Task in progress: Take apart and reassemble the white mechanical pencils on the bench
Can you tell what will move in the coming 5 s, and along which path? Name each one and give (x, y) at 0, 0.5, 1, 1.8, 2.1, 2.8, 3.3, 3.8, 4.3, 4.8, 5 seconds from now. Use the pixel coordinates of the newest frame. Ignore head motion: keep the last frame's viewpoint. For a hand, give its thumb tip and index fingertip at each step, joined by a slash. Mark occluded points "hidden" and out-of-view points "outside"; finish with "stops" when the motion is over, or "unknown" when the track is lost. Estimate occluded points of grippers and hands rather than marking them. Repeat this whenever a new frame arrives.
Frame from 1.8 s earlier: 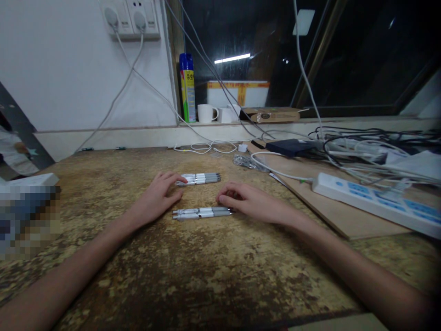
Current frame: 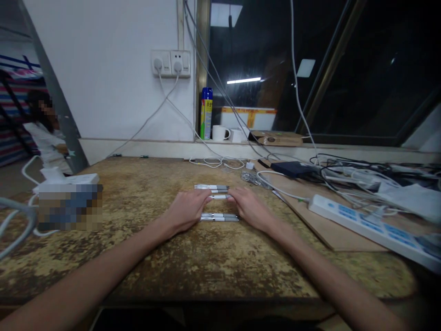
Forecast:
white mechanical pencil with grey grip: (214, 197) (212, 196) (211, 191) (213, 195) (212, 193) (215, 195) (211, 188) (209, 188) (207, 188) (204, 190) (203, 187)
left hand: (209, 199)/(209, 201) (205, 197)/(206, 202) (205, 191)/(206, 202) (209, 194)/(206, 207) (208, 193)/(206, 207) (209, 193)/(207, 206) (204, 188)/(206, 197) (202, 188)/(205, 191) (205, 193)/(208, 193) (209, 195)/(209, 198) (206, 192)/(207, 196)
right hand: (228, 199)/(226, 202) (224, 199)/(224, 202) (219, 193)/(218, 192) (223, 193)/(221, 196) (223, 196)/(220, 194) (225, 198)/(225, 193) (232, 187)/(229, 185) (231, 190)/(228, 185) (227, 193)/(225, 189) (225, 193)/(222, 191) (230, 190)/(227, 188)

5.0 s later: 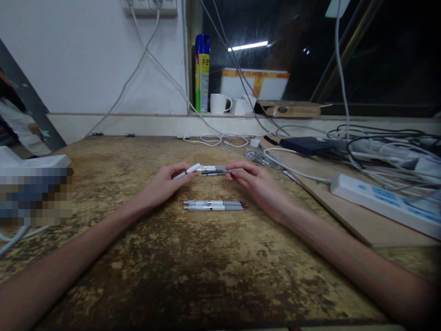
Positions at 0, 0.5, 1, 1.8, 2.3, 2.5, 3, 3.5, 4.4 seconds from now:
white mechanical pencil with grey grip: (194, 168) (191, 166) (192, 166) (193, 168) (181, 156) (182, 160) (188, 164) (192, 165) (198, 167)
left hand: (199, 175)/(200, 179) (196, 172)/(195, 177) (197, 172)/(197, 176) (199, 174)/(201, 177) (186, 162)/(188, 162) (188, 166)/(190, 167) (191, 171)/(191, 172) (194, 172)/(194, 170) (195, 173)/(197, 169)
right hand: (231, 171)/(227, 168) (237, 168)/(234, 166) (236, 167)/(232, 174) (234, 167)/(231, 178) (236, 163)/(231, 167) (239, 161)/(235, 160) (241, 159)/(235, 157) (244, 155)/(237, 166) (239, 160)/(234, 174)

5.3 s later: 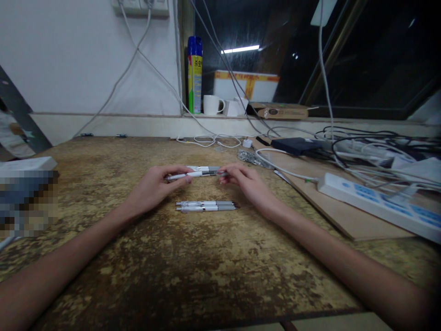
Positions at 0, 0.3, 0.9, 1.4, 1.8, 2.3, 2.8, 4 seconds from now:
left hand: (192, 179)/(196, 175) (190, 175)/(194, 173) (192, 177)/(194, 174) (193, 180)/(197, 176) (197, 184)/(201, 179) stops
right hand: (226, 168)/(220, 173) (232, 166)/(227, 164) (231, 167)/(226, 166) (223, 172)/(219, 170) (214, 182)/(211, 178) (215, 180)/(211, 176) (215, 177)/(209, 180) (213, 181)/(209, 179)

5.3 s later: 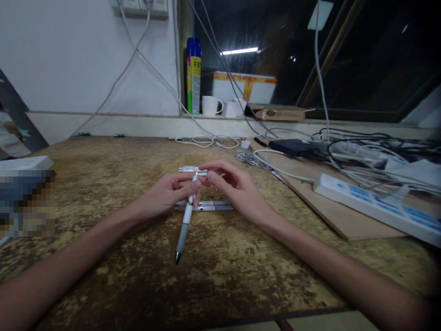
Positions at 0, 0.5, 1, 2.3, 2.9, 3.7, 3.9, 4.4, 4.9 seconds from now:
white mechanical pencil with grey grip: (188, 214) (191, 199) (250, 169) (251, 167) (252, 167) (256, 163) (253, 164) (205, 171) (204, 184)
left hand: (205, 183)/(212, 186) (207, 183)/(203, 194) (187, 164)/(194, 177) (191, 180)/(192, 191) (192, 181)/(191, 192) (192, 181)/(191, 193) (192, 178)/(192, 191) (201, 187)/(205, 174) (200, 187)/(202, 184)
right hand: (207, 176)/(199, 172) (214, 165)/(209, 171) (266, 127)/(258, 145) (272, 133)/(271, 137) (276, 131)/(273, 136) (284, 123)/(274, 136) (271, 127)/(268, 139) (215, 180)/(213, 177) (211, 189)/(209, 187)

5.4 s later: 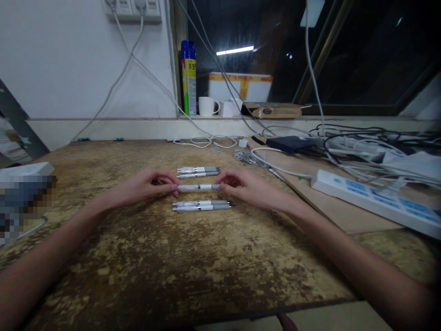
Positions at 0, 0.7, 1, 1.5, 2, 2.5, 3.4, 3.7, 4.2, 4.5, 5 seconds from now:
white mechanical pencil with grey grip: (198, 187) (202, 200) stops
left hand: (179, 189)/(182, 191) (179, 203)/(180, 204) (180, 194)/(183, 198) (175, 182)/(176, 177) (174, 183)/(177, 180) (182, 188)/(183, 180) (187, 183)/(190, 184) (188, 181)/(190, 191) (187, 178)/(191, 188) (188, 180)/(193, 179) (189, 184)/(194, 181)
right hand: (219, 188)/(215, 187) (220, 211)/(216, 201) (221, 212)/(215, 201) (225, 181)/(222, 179) (225, 179)/(219, 172) (217, 179)/(215, 182) (217, 184)/(216, 183) (221, 183)/(214, 179) (215, 180)/(212, 181) (212, 182)/(211, 183) (209, 185)/(208, 182)

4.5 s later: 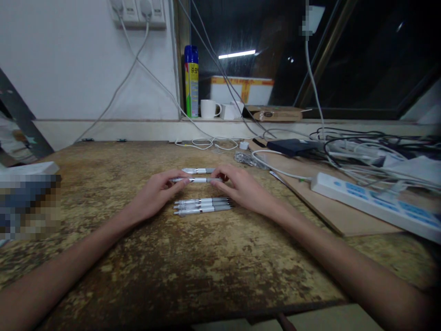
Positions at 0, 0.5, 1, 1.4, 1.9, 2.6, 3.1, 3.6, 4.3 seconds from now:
white mechanical pencil with grey grip: (198, 180) (199, 182) (199, 182) (199, 182) (197, 176) (196, 168) (196, 170) (197, 175) (192, 171)
left hand: (190, 181)/(195, 180) (191, 185)/(196, 182) (191, 186)/(195, 184) (190, 184)/(196, 185) (188, 178)/(187, 192) (184, 173)/(187, 176) (185, 175)/(189, 174) (190, 182)/(196, 178) (185, 178)/(187, 173)
right hand: (213, 183)/(213, 184) (210, 186)/(210, 183) (211, 186)/(209, 185) (210, 185)/(207, 181) (214, 181)/(213, 173) (218, 171)/(213, 163) (222, 172)/(220, 165) (221, 172)/(216, 169) (237, 157)/(234, 162)

